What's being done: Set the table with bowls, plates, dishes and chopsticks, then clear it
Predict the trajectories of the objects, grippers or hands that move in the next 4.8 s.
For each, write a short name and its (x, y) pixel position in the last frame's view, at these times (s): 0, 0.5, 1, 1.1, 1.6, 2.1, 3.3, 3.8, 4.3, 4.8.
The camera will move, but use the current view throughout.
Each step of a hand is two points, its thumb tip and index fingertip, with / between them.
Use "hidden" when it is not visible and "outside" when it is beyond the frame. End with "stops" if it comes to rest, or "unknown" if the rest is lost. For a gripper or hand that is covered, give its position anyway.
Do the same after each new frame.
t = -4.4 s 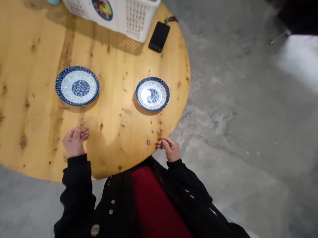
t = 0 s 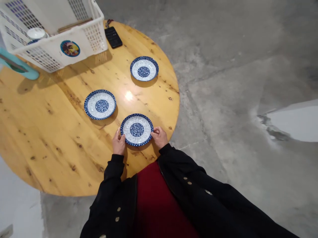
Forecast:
blue-and-white patterned plate: (100, 104) (100, 104) (100, 104) (100, 104) (100, 104) (100, 104) (100, 104) (102, 109) (96, 102) (78, 201)
right hand: (151, 132)/(154, 131) (153, 128)/(156, 127) (149, 127)/(151, 126) (149, 127)/(151, 126) (156, 128)/(157, 129) (170, 139)/(171, 139) (129, 110)/(129, 109) (116, 106)/(116, 105) (115, 106)/(116, 103) (100, 197)/(99, 187)

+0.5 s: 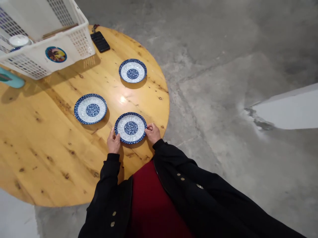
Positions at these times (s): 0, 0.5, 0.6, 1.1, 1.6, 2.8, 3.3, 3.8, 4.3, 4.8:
blue-and-white patterned plate: (91, 108) (91, 108) (91, 108) (91, 108) (91, 108) (91, 108) (94, 114) (86, 108) (72, 209) outside
right hand: (145, 129)/(148, 128) (141, 128)/(144, 127) (141, 128)/(144, 127) (148, 129)/(149, 130) (163, 139)/(164, 139) (120, 113)/(121, 112) (107, 109)/(108, 109) (106, 110)/(106, 107) (95, 204)/(94, 193) outside

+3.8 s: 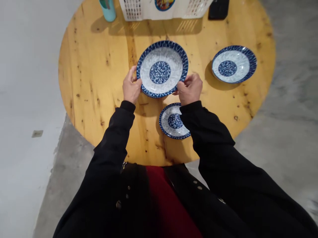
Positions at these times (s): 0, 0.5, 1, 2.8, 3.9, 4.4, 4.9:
blue-and-white patterned plate: (162, 69) (103, 148) (76, 170) (109, 113) (112, 114) (113, 112) (110, 113)
left hand: (140, 78)/(137, 71) (86, 151)/(89, 152) (59, 176)/(65, 175) (100, 101)/(99, 100) (101, 102)/(99, 101) (101, 99)/(100, 99) (105, 89)/(106, 92)
right hand: (179, 85)/(184, 82) (118, 159)/(121, 151) (91, 177)/(91, 172) (103, 125)/(109, 124) (107, 130)/(109, 130) (104, 127)/(110, 127) (101, 128)/(107, 129)

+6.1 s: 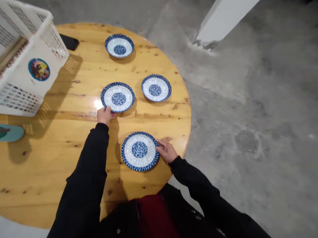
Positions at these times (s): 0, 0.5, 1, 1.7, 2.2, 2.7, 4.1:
blue-and-white patterned plate: (118, 97) (109, 127) (94, 174) (61, 186) (62, 177) (61, 174) (54, 181)
right hand: (155, 149)/(151, 143) (163, 138)/(162, 134) (114, 173)/(114, 166) (76, 196)/(81, 190) (72, 189)/(78, 185) (77, 195)/(84, 188) (92, 208)/(96, 202)

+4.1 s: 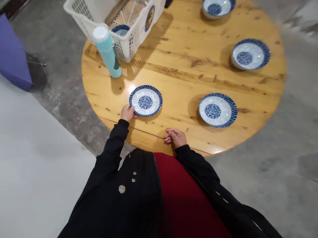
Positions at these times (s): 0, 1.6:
right hand: (167, 132)/(167, 132) (187, 136)/(183, 135)

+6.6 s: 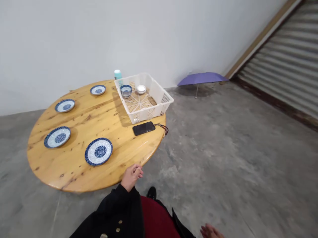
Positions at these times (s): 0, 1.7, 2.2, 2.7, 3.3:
stack of blue-and-white bowls: (126, 91) (128, 96) (130, 89) (132, 90) (127, 209)
right hand: (204, 214)/(206, 222) (129, 91)/(129, 91) unknown

